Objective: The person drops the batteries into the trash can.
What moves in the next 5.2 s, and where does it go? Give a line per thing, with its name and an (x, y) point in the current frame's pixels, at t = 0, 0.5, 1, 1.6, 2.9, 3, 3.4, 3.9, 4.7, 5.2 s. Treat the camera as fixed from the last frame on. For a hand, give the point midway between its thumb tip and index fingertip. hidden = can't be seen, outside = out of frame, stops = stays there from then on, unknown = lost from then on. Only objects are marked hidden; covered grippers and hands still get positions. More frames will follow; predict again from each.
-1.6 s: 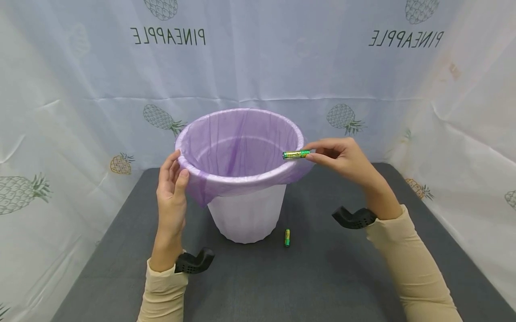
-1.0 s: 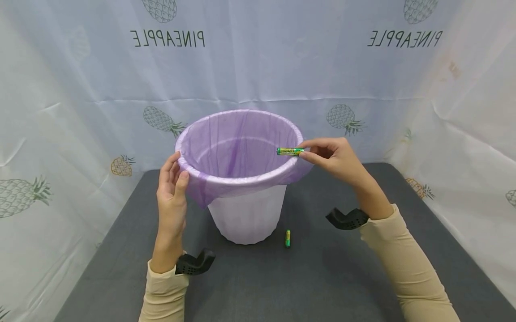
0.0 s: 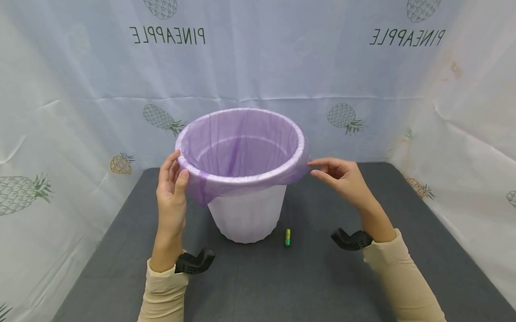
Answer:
green and yellow battery: (288, 238) (288, 238) (288, 238) (288, 238) (288, 238) (288, 238) (288, 238) (288, 236) (290, 234) (298, 224)
right hand: (312, 172) (311, 191) (308, 201) (301, 210) (292, 230) (292, 231) (289, 238) (289, 240) (290, 237) (299, 227)

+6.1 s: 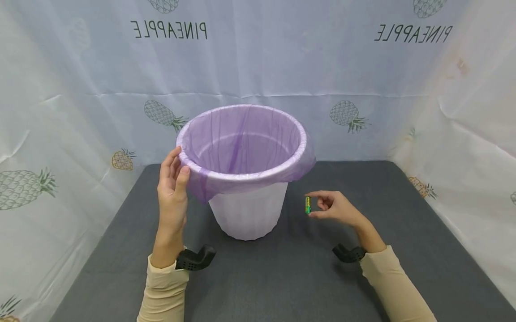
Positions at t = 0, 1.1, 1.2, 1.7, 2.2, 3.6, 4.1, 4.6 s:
green and yellow battery: (307, 205) (317, 189) (318, 188) (320, 182) (323, 176) (313, 169) (313, 167) (314, 159)
right hand: (310, 208) (320, 193) (320, 192) (323, 187) (326, 180) (316, 172) (315, 169) (316, 163)

